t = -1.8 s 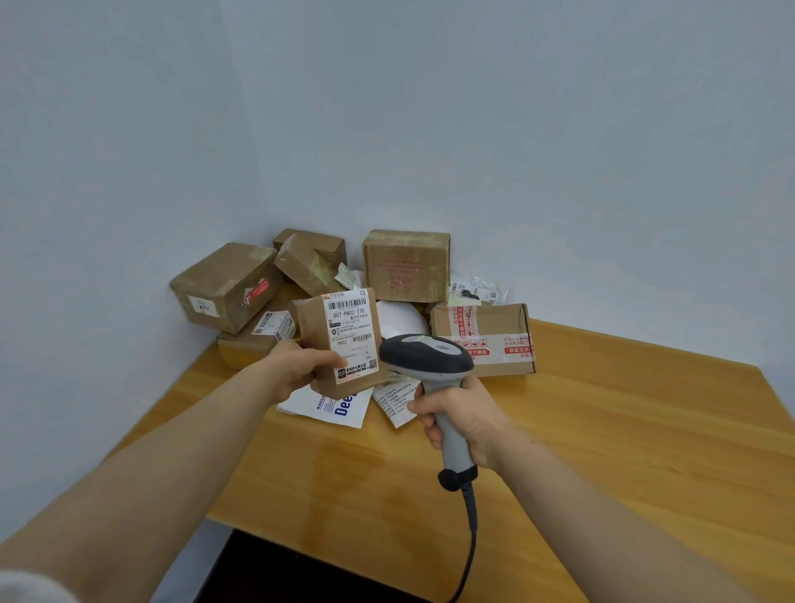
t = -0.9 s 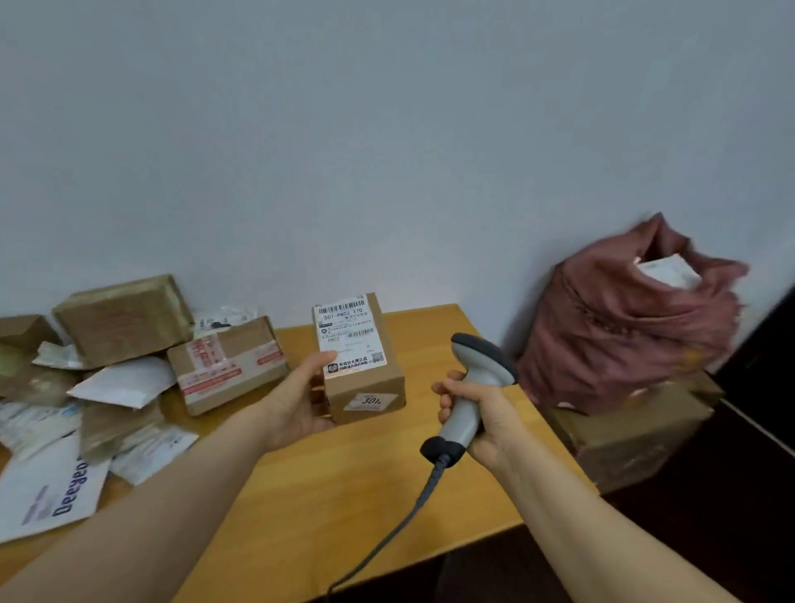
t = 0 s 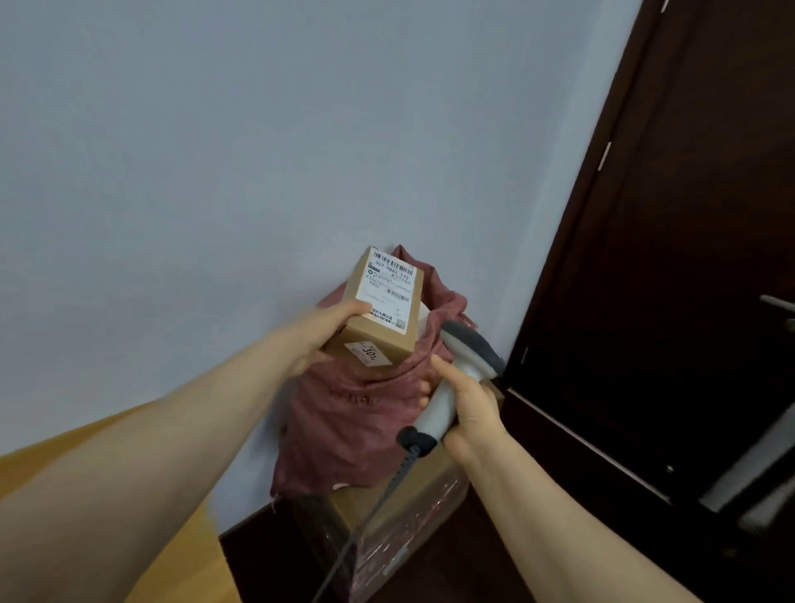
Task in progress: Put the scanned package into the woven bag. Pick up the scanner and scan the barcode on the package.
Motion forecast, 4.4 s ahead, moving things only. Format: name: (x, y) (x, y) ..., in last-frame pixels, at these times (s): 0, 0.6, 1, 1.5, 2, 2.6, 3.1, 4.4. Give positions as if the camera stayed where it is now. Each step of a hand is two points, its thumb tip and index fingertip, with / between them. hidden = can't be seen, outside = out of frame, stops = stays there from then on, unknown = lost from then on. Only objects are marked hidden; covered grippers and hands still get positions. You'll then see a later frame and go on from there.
grey and black barcode scanner: (462, 373) (471, 339) (458, 326) (437, 328) (409, 399) outside hidden hidden
small cardboard box with 301 sticker: (379, 308) (407, 276) (367, 268) (361, 271) (374, 279) hidden hidden hidden
left hand: (370, 307)/(371, 318) (399, 261)/(393, 271) (367, 261)/(339, 264) (347, 294)/(343, 283) (330, 371)/(313, 342) outside unknown
right hand: (421, 362)/(425, 368) (446, 344)/(449, 339) (435, 329)/(437, 325) (414, 332)/(417, 328) (381, 413)/(380, 404) outside unknown

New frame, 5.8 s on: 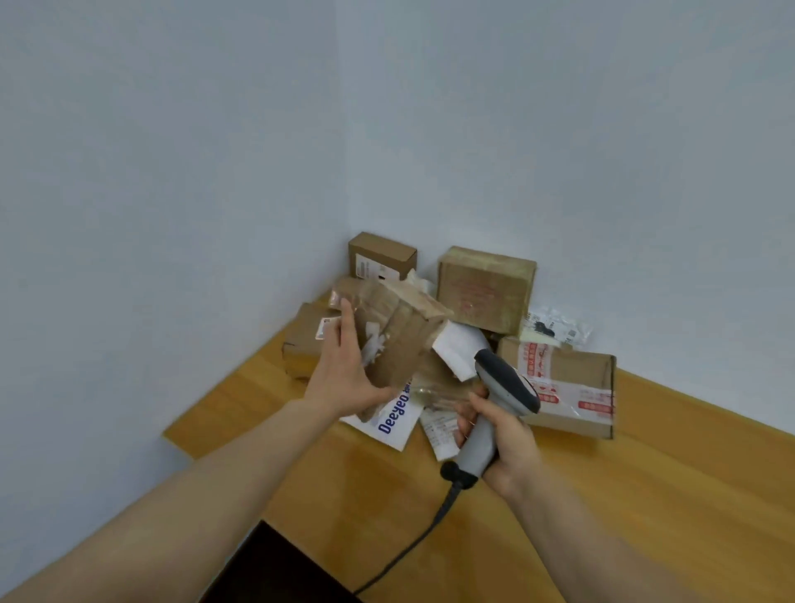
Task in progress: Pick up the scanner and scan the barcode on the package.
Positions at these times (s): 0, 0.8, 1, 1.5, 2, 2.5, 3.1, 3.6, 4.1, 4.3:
grey and black barcode scanner: (498, 404) (639, 575) (648, 590) (634, 586) outside (671, 574) (694, 546) (727, 552) outside hidden
large taped cardboard box with shipping label: (390, 342) (542, 576) (529, 579) (551, 581) outside (551, 517) (546, 451) (569, 447) outside hidden
left hand: (406, 391)/(345, 298) (509, 602)/(494, 498) (490, 550)/(447, 477) (498, 541)/(492, 481) (516, 543)/(501, 560) (528, 544)/(489, 482) (528, 475)/(507, 430) (541, 463)/(519, 435) outside unknown
right hand: (459, 400)/(462, 398) (595, 561)/(598, 554) (603, 574)/(606, 567) (595, 594)/(610, 573) outside (625, 560)/(631, 559) (633, 563)/(663, 575) (658, 548)/(668, 551) outside unknown

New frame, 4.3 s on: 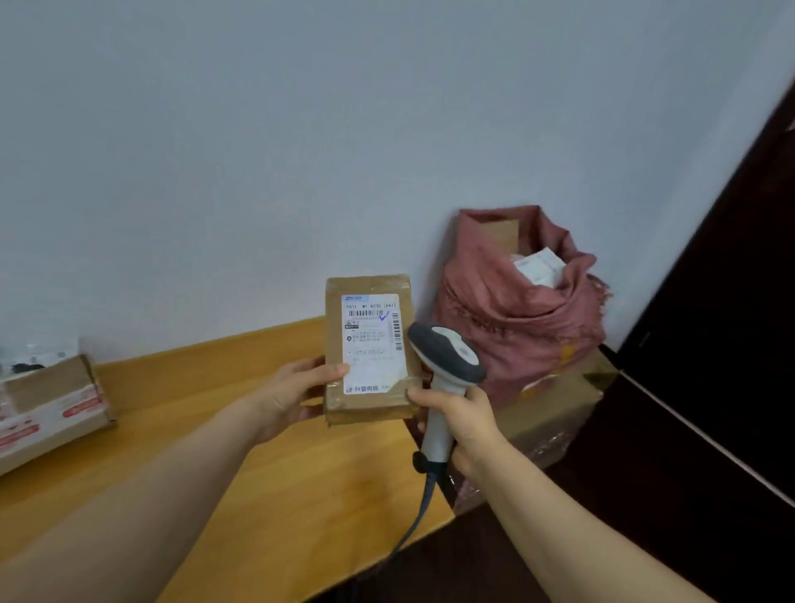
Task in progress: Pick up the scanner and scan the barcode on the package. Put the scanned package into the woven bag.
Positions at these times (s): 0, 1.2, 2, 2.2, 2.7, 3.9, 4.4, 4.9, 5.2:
grey and black barcode scanner: (445, 378) (638, 256) (601, 258) (561, 270) (362, 406) outside outside outside outside
large taped cardboard box with shipping label: (370, 348) (603, 193) (601, 212) (595, 217) hidden hidden hidden hidden hidden
left hand: (352, 376)/(354, 364) (582, 219)/(574, 205) (554, 237)/(557, 223) (511, 256)/(509, 237) (280, 439)/(237, 407) outside outside outside outside
right hand: (406, 395)/(419, 383) (616, 248)/(619, 245) (578, 255)/(584, 251) (540, 275)/(539, 270) (335, 440)/(339, 438) outside outside outside outside

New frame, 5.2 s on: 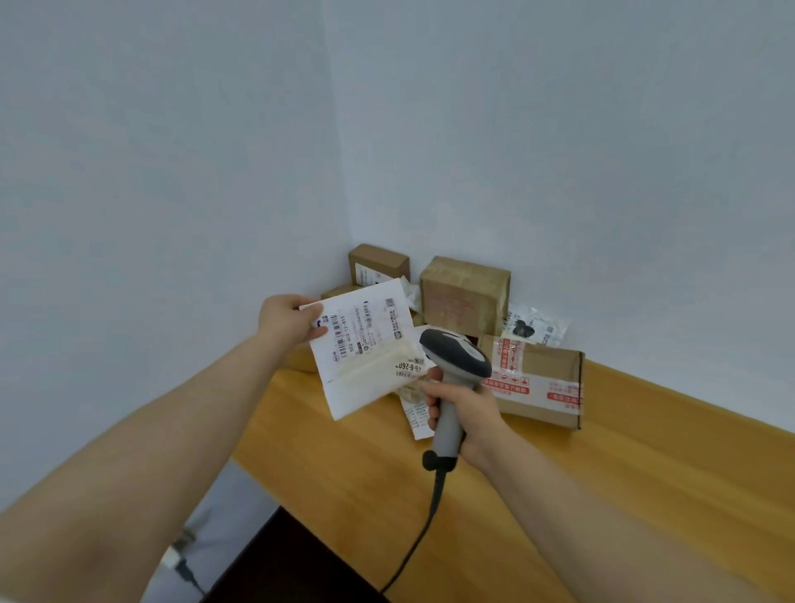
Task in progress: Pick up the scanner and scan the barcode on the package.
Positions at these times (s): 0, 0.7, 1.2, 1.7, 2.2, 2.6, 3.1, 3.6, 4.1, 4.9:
grey and black barcode scanner: (455, 378) (502, 432) (507, 476) (500, 463) (477, 437) (481, 442) (480, 433) (494, 433) (525, 444) outside
white Deeyeo envelope: (365, 347) (425, 449) (431, 471) (437, 431) (415, 383) (414, 384) (410, 381) (420, 384) (438, 395) outside
left hand: (317, 308)/(318, 308) (379, 455)/(381, 441) (394, 466)/(387, 466) (400, 436)/(398, 429) (382, 397)/(379, 390) (377, 397)/(379, 389) (374, 393)/(376, 386) (385, 395)/(385, 387) (398, 406)/(402, 397) outside/(766, 601)
right hand: (418, 392)/(423, 383) (467, 443)/(472, 437) (475, 477)/(478, 482) (466, 475)/(472, 478) (440, 453)/(448, 458) (443, 459)/(455, 463) (441, 450)/(452, 456) (455, 452)/(468, 458) (486, 462)/(492, 465) outside

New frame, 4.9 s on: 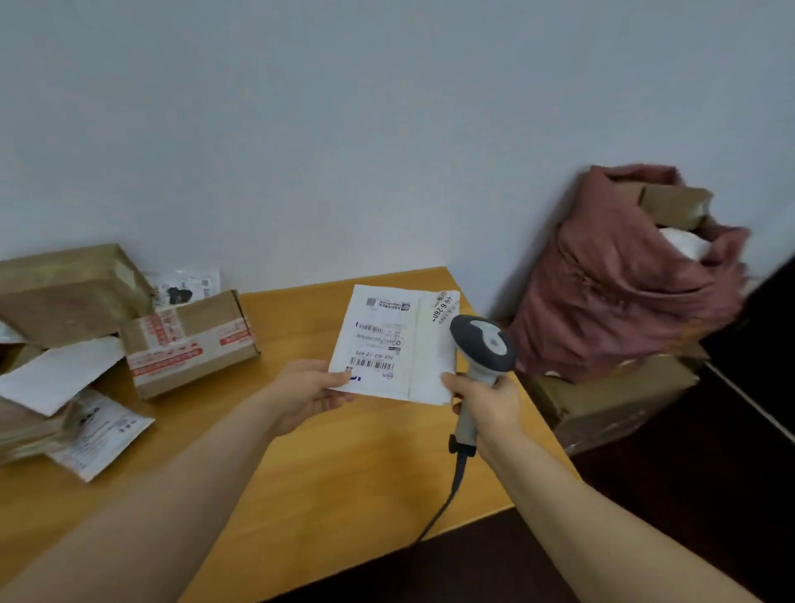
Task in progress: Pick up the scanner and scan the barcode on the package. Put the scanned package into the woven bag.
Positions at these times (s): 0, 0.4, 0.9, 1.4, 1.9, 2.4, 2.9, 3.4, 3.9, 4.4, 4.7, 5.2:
grey and black barcode scanner: (481, 364) (738, 359) outside outside (738, 321) (522, 395) (213, 497) (30, 434) outside outside (89, 435) (235, 445)
white Deeyeo envelope: (395, 343) (591, 264) (712, 221) (664, 211) (675, 231) stops
small cardboard box with yellow tape: outside outside outside outside outside outside outside outside outside outside outside (144, 514)
left hand: (352, 379)/(355, 378) (585, 290)/(592, 285) (719, 239)/(705, 237) (689, 216)/(670, 226) (662, 266)/(654, 264) (385, 427)/(358, 427) outside outside outside outside outside (67, 507)/outside
right hand: (444, 377)/(455, 378) (693, 356)/(705, 362) outside (770, 283)/(775, 284) (713, 329)/(714, 327) (501, 426)/(499, 428) (166, 550)/(170, 549) outside outside outside (32, 468)/(59, 455) (194, 473)/(213, 468)

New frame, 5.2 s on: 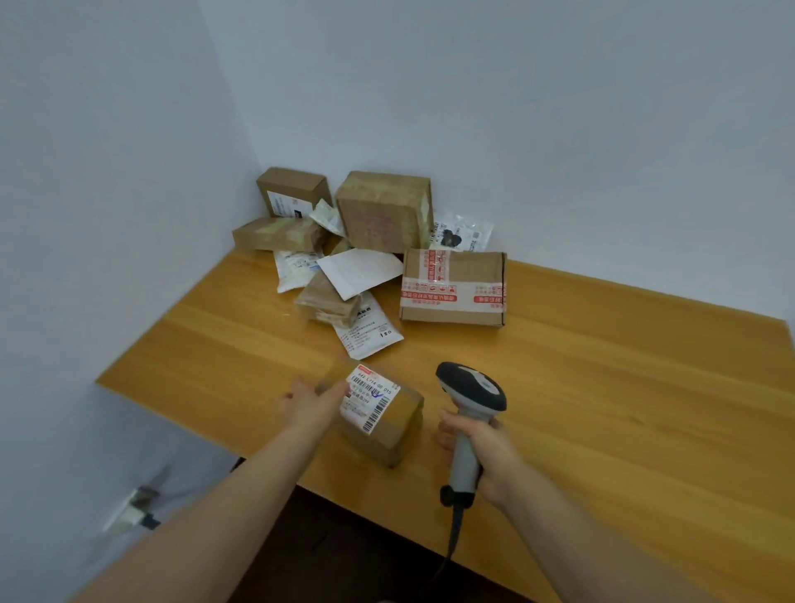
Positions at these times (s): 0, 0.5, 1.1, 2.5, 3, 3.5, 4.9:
grey and black barcode scanner: (471, 410) (460, 382) (430, 356) (784, 532) hidden hidden outside
small cardboard box with yellow tape: (374, 412) (385, 387) (351, 298) (598, 425) outside outside hidden
left hand: (346, 383)/(304, 377) (358, 379)/(346, 376) (318, 304)/(286, 279) (582, 427)/(549, 355) outside unknown
right hand: (433, 415)/(444, 417) (420, 387)/(435, 384) (388, 375)/(399, 375) (702, 503)/(717, 485) outside unknown

